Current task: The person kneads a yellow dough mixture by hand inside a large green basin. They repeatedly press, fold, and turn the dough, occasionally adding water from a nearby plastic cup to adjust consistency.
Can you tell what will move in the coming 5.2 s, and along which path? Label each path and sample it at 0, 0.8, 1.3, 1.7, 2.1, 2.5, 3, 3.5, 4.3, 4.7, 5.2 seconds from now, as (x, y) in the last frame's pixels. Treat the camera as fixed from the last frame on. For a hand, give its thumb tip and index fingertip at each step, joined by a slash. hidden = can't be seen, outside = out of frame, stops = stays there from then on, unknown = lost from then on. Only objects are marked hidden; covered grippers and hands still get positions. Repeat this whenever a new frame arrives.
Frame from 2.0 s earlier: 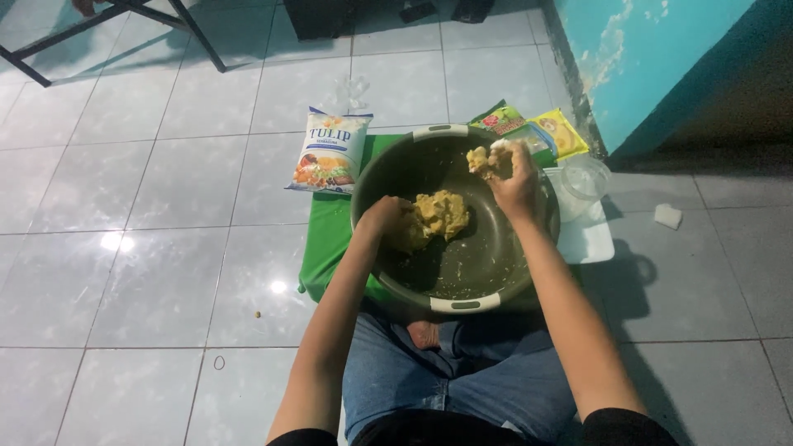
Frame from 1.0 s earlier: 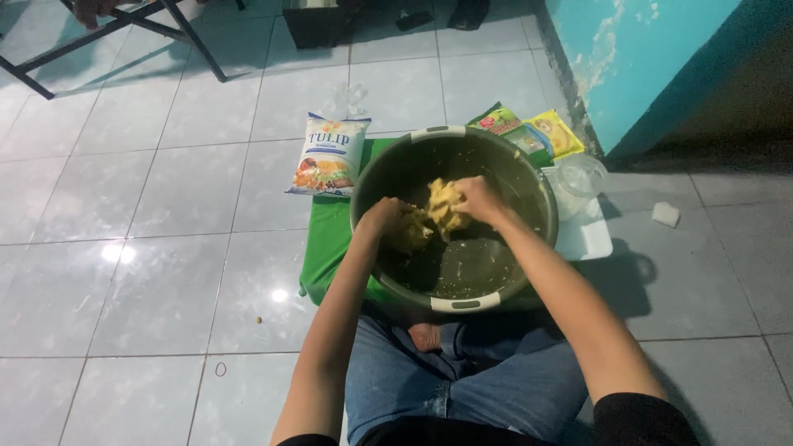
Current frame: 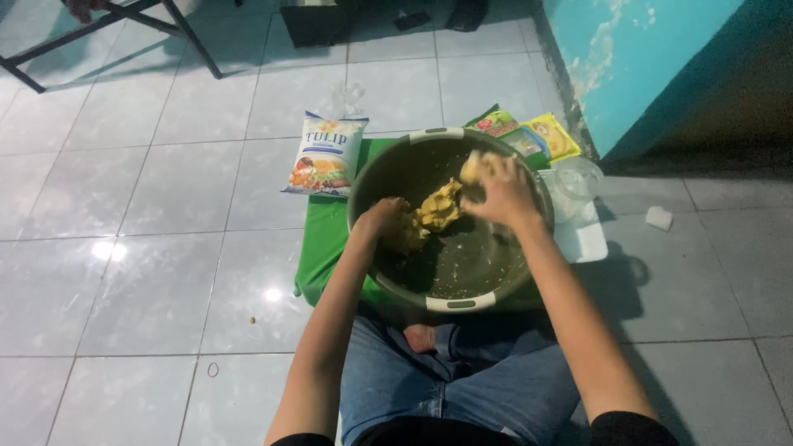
yellow dough: (429, 213) (431, 208) (447, 205) (452, 204) (436, 208) (446, 189) (447, 212) (448, 212) (439, 196) (439, 211) (429, 211)
left hand: (406, 230)/(409, 209) (406, 229)/(411, 210) (409, 238)/(413, 214) (404, 227)/(410, 213) (389, 232)/(402, 216) (405, 241)/(416, 213) (374, 223)/(395, 216) (382, 234)/(402, 214) (413, 222)/(410, 205) (420, 225)/(412, 204) (416, 223)/(413, 196)
right hand: (465, 198)/(482, 177) (450, 199)/(447, 182) (466, 208)/(472, 191) (480, 224)/(490, 198) (456, 226)/(443, 206) (458, 178)/(460, 162) (465, 126)/(472, 112) (466, 222)/(454, 182) (446, 169)/(453, 155) (491, 230)/(481, 193) (443, 221)/(438, 190)

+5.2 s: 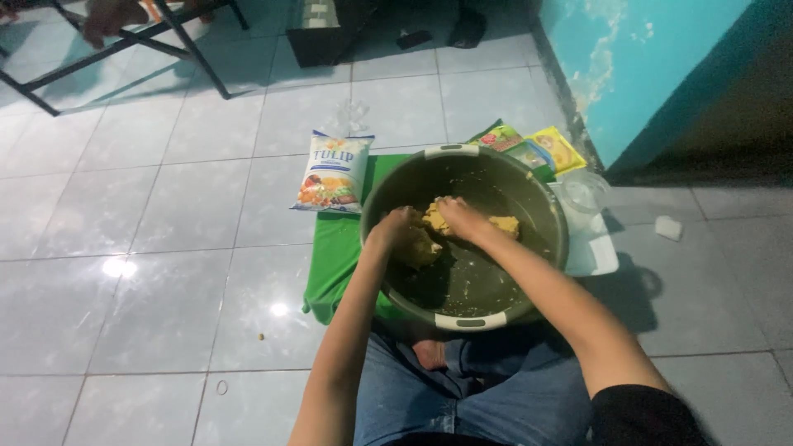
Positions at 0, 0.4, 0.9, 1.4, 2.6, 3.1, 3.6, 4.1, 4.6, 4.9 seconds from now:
yellow dough: (432, 227) (431, 216) (429, 219) (433, 217) (429, 220) (423, 222) (422, 222) (431, 222) (473, 232) (433, 213)
left hand: (419, 239)/(416, 212) (434, 244)/(425, 186) (425, 230)/(412, 204) (429, 226)/(423, 215) (430, 205)/(416, 206) (424, 197)/(409, 206) (429, 196)/(420, 189) (421, 194)/(412, 199) (432, 209)/(417, 205) (434, 212)/(428, 203)
right hand: (446, 237)/(441, 206) (434, 205)/(439, 190) (480, 221)/(488, 196) (438, 231)/(439, 201) (451, 224)/(456, 193) (454, 215)/(446, 206) (447, 227)/(457, 205) (437, 229)/(444, 229) (474, 214)/(482, 208) (438, 230)/(446, 208)

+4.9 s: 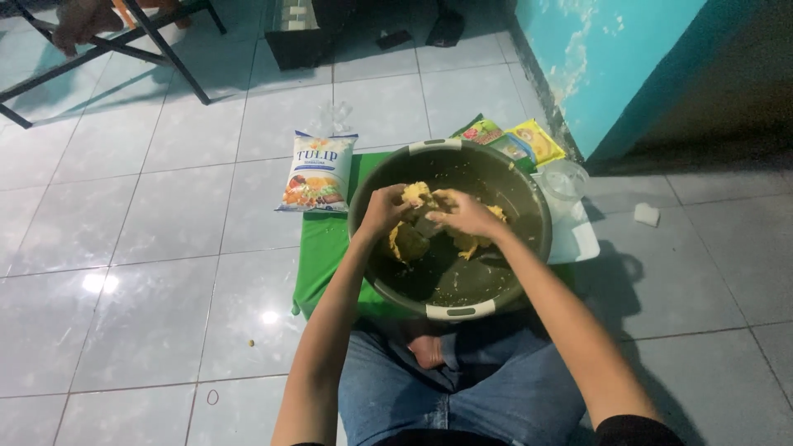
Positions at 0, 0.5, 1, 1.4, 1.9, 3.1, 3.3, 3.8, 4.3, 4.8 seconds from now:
yellow dough: (420, 206) (421, 205) (478, 223) (425, 209) (432, 209) (474, 229) (469, 229) (463, 235) (475, 224) (469, 227)
left hand: (421, 205)/(415, 196) (422, 202)/(410, 203) (418, 203)/(409, 202) (422, 209)/(414, 209) (432, 224)/(431, 213) (418, 246)/(422, 222) (405, 253)/(416, 230) (410, 244)/(410, 230) (407, 240)/(405, 229) (406, 240)/(403, 229)
right hand: (426, 222)/(433, 200) (428, 215)/(438, 212) (495, 189)/(489, 181) (438, 215)/(432, 176) (429, 212)/(431, 196) (481, 199)/(477, 180) (460, 207)/(470, 191) (449, 229)/(447, 215) (427, 255)/(434, 233) (448, 210)/(437, 202)

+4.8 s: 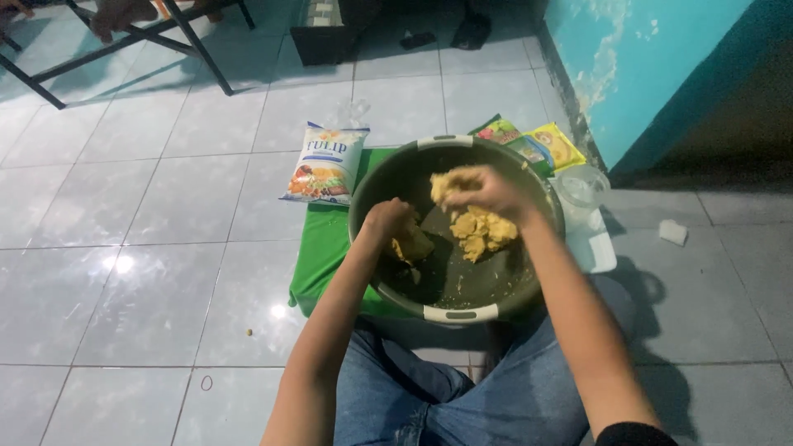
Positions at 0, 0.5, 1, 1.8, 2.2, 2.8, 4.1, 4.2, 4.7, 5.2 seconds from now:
yellow dough: (471, 224) (479, 228) (438, 213) (478, 227) (475, 229) (438, 203) (456, 226) (438, 218) (447, 214) (467, 223)
left hand: (405, 235)/(404, 224) (408, 232)/(404, 218) (426, 209)/(428, 183) (404, 258)/(419, 229) (413, 239)/(412, 233) (424, 216)/(410, 192) (417, 215)/(416, 206) (419, 210)/(418, 203) (431, 213)/(425, 200) (429, 205)/(425, 182)
right hand: (446, 201)/(436, 194) (477, 181)/(488, 185) (440, 196)/(435, 189) (483, 207)/(483, 186) (470, 199)/(473, 192) (449, 213)/(446, 173) (457, 214)/(458, 188) (447, 226)/(444, 195) (440, 204)/(443, 191) (476, 199)/(497, 177)

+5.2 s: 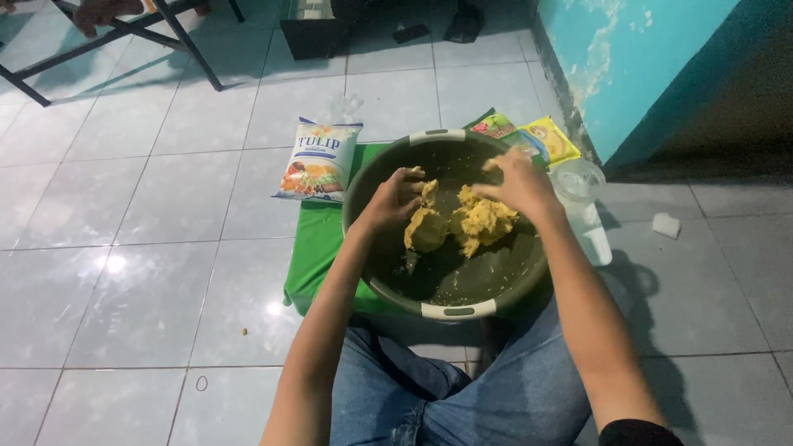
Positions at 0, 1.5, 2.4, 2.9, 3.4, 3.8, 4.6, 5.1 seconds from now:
yellow dough: (463, 221) (477, 216) (472, 224) (442, 228) (454, 232) (469, 223) (439, 213) (450, 217)
left hand: (425, 202)/(421, 179) (416, 246)/(417, 222) (410, 238)/(409, 228) (415, 227)/(419, 215) (427, 247)/(433, 227) (396, 242)/(402, 235) (421, 197)/(421, 200) (427, 224)/(428, 213)
right hand: (473, 197)/(494, 174) (423, 244)/(424, 222) (476, 188)/(490, 181) (451, 239)/(437, 212) (449, 229)/(444, 219) (481, 180)/(475, 171) (437, 221)/(445, 206) (445, 206)/(447, 193)

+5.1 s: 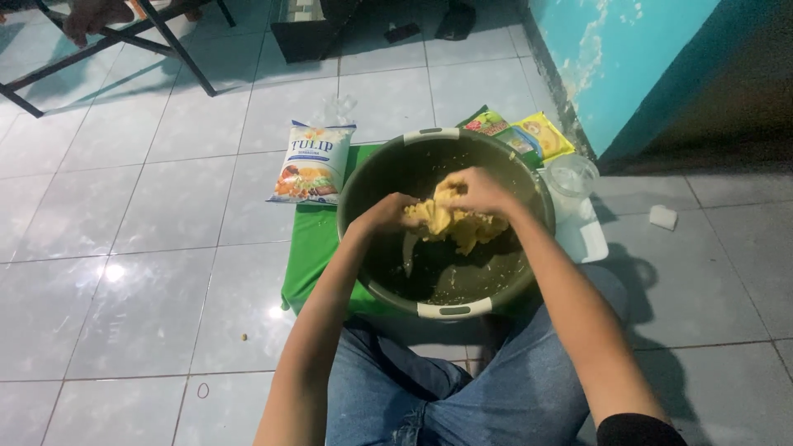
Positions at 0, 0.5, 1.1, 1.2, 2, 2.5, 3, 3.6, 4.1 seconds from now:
yellow dough: (446, 217) (458, 210) (441, 201) (458, 204) (437, 199) (467, 204) (466, 206) (434, 193) (468, 197)
left hand: (423, 224)/(424, 213) (420, 204)/(412, 201) (422, 199)/(415, 199) (419, 198)/(412, 198) (423, 192)/(416, 191) (415, 187)/(411, 188) (418, 192)/(412, 190) (422, 192)/(416, 189) (410, 179)/(407, 179)
right hand: (440, 206)/(443, 192) (461, 184)/(462, 171) (447, 198)/(446, 180) (462, 180)/(460, 164) (438, 203)/(439, 183) (476, 187)/(480, 172) (476, 192)/(483, 182) (434, 211)/(442, 182) (473, 177)/(466, 160)

